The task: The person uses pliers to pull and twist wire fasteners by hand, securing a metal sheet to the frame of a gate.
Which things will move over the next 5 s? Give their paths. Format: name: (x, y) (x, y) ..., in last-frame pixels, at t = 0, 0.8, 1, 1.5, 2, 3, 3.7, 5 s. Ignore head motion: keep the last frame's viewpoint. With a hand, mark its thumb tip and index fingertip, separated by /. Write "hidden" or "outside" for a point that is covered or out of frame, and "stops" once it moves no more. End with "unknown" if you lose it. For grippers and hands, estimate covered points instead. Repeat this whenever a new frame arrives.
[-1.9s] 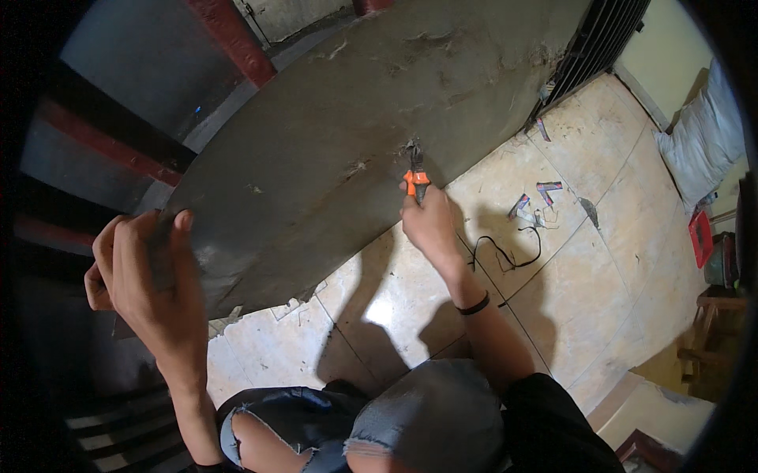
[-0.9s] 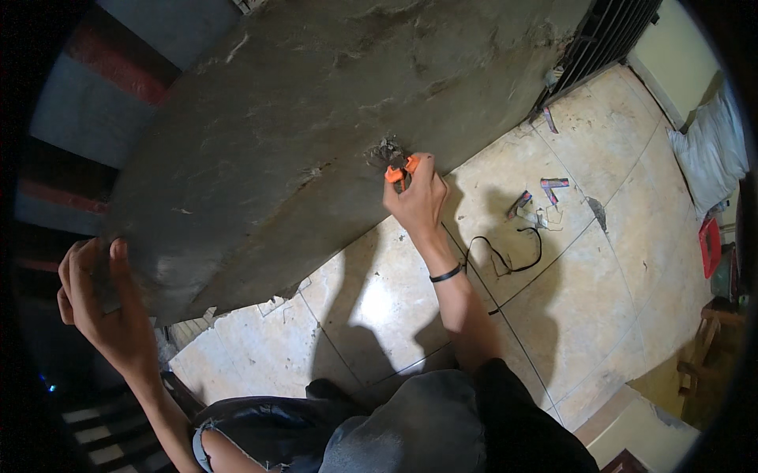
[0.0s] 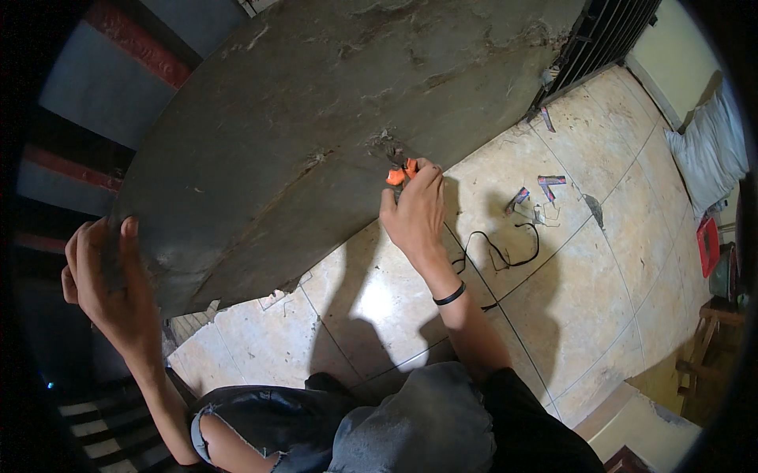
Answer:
left hand: (123, 226)/(109, 221) (121, 226)/(108, 220) (123, 225)/(110, 218) (124, 219)/(109, 213) (128, 224)/(106, 222) (131, 218)/(106, 213) (251, 310)/(228, 300) (415, 176)/(423, 184)
right hand: (393, 189)/(417, 165) (395, 169)/(416, 155) (399, 172)/(423, 155) (398, 170)/(422, 159) (395, 167)/(415, 159) (380, 201)/(389, 203) (387, 175)/(383, 192) (384, 167)/(393, 179)

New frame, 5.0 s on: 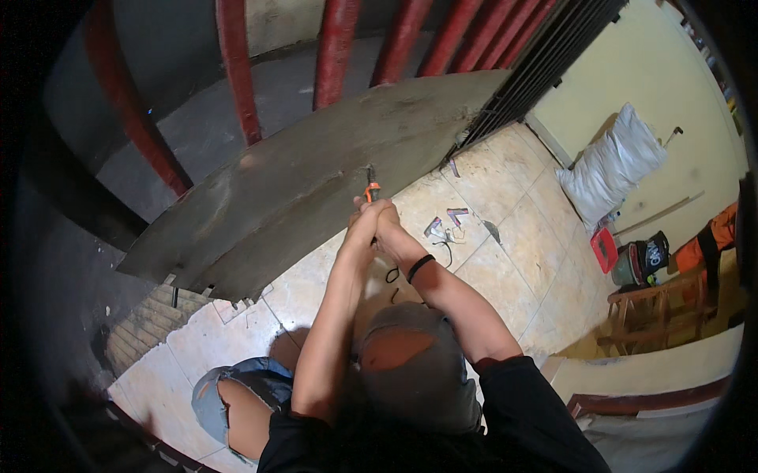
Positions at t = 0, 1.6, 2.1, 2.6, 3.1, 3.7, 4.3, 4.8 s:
orange-handled pliers: (372, 194) (418, 275) (368, 202) (361, 195) (346, 193) (439, 221) (455, 229) (376, 260)
left hand: (386, 198)/(384, 208) (299, 80)/(298, 50) (257, 142)/(275, 92) (250, 139)/(269, 96) (255, 129)/(255, 95) (262, 130)/(248, 138) (286, 144)/(282, 140) (273, 119)/(269, 115)
right hand: (355, 196)/(360, 204) (418, 284)/(423, 270) (366, 217)/(380, 195) (353, 209)/(375, 189) (345, 205)/(365, 188) (433, 219)/(443, 219) (446, 226)/(446, 229) (375, 246)/(366, 258)

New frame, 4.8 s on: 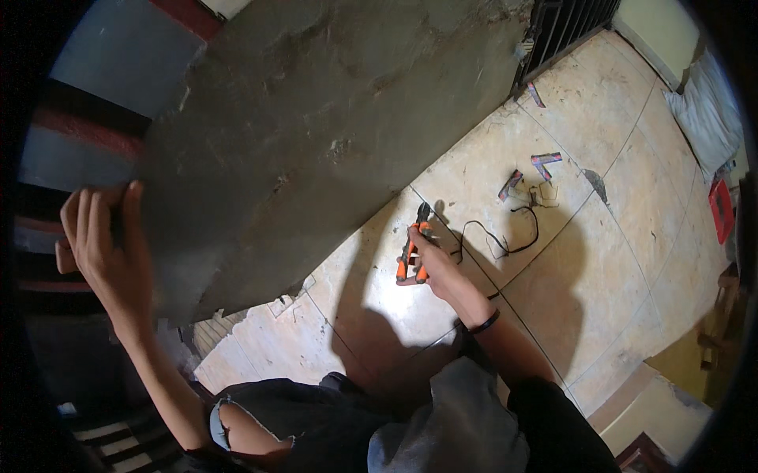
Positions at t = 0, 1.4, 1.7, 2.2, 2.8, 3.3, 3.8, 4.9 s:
orange-handled pliers: (416, 244) (609, 203) (549, 184) (551, 204) (547, 88) (533, 30) (548, 54) (509, 66)
left hand: (128, 192)/(120, 194) (384, 261)/(384, 247) (435, 180)/(468, 142) (475, 40)/(489, 24) (510, 177)/(512, 137) (494, 195)/(486, 159) (492, 180)/(485, 146) (364, 54)/(371, 8)
right hand: (411, 227)/(404, 241) (627, 195)/(605, 185) (558, 172)/(539, 173) (557, 196)/(540, 196) (545, 87)/(546, 104) (517, 31)/(524, 33) (537, 57)/(539, 57) (496, 75)/(505, 66)

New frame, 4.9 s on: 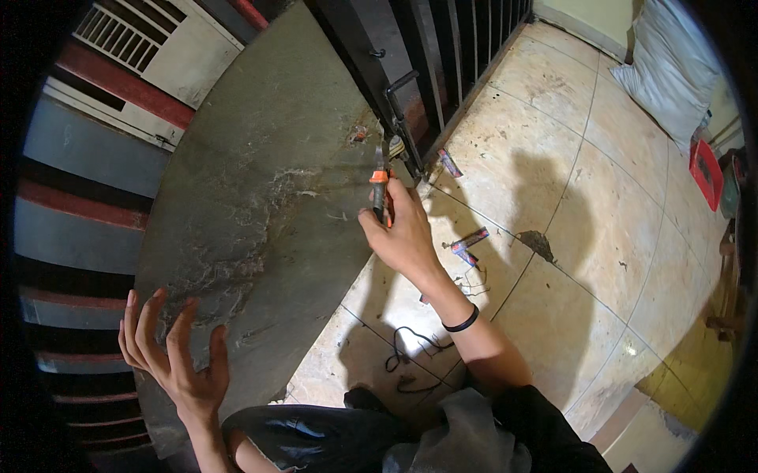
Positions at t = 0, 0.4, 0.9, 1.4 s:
orange-handled pliers: (380, 187) (371, 182) (373, 175) (391, 167)
left hand: (206, 327)/(185, 302) (201, 334)/(183, 312) (200, 337)/(185, 320) (194, 341)/(184, 328)
right hand: (364, 211)/(379, 185) (356, 202)/(369, 184) (370, 199)/(380, 182) (389, 195)/(403, 175)

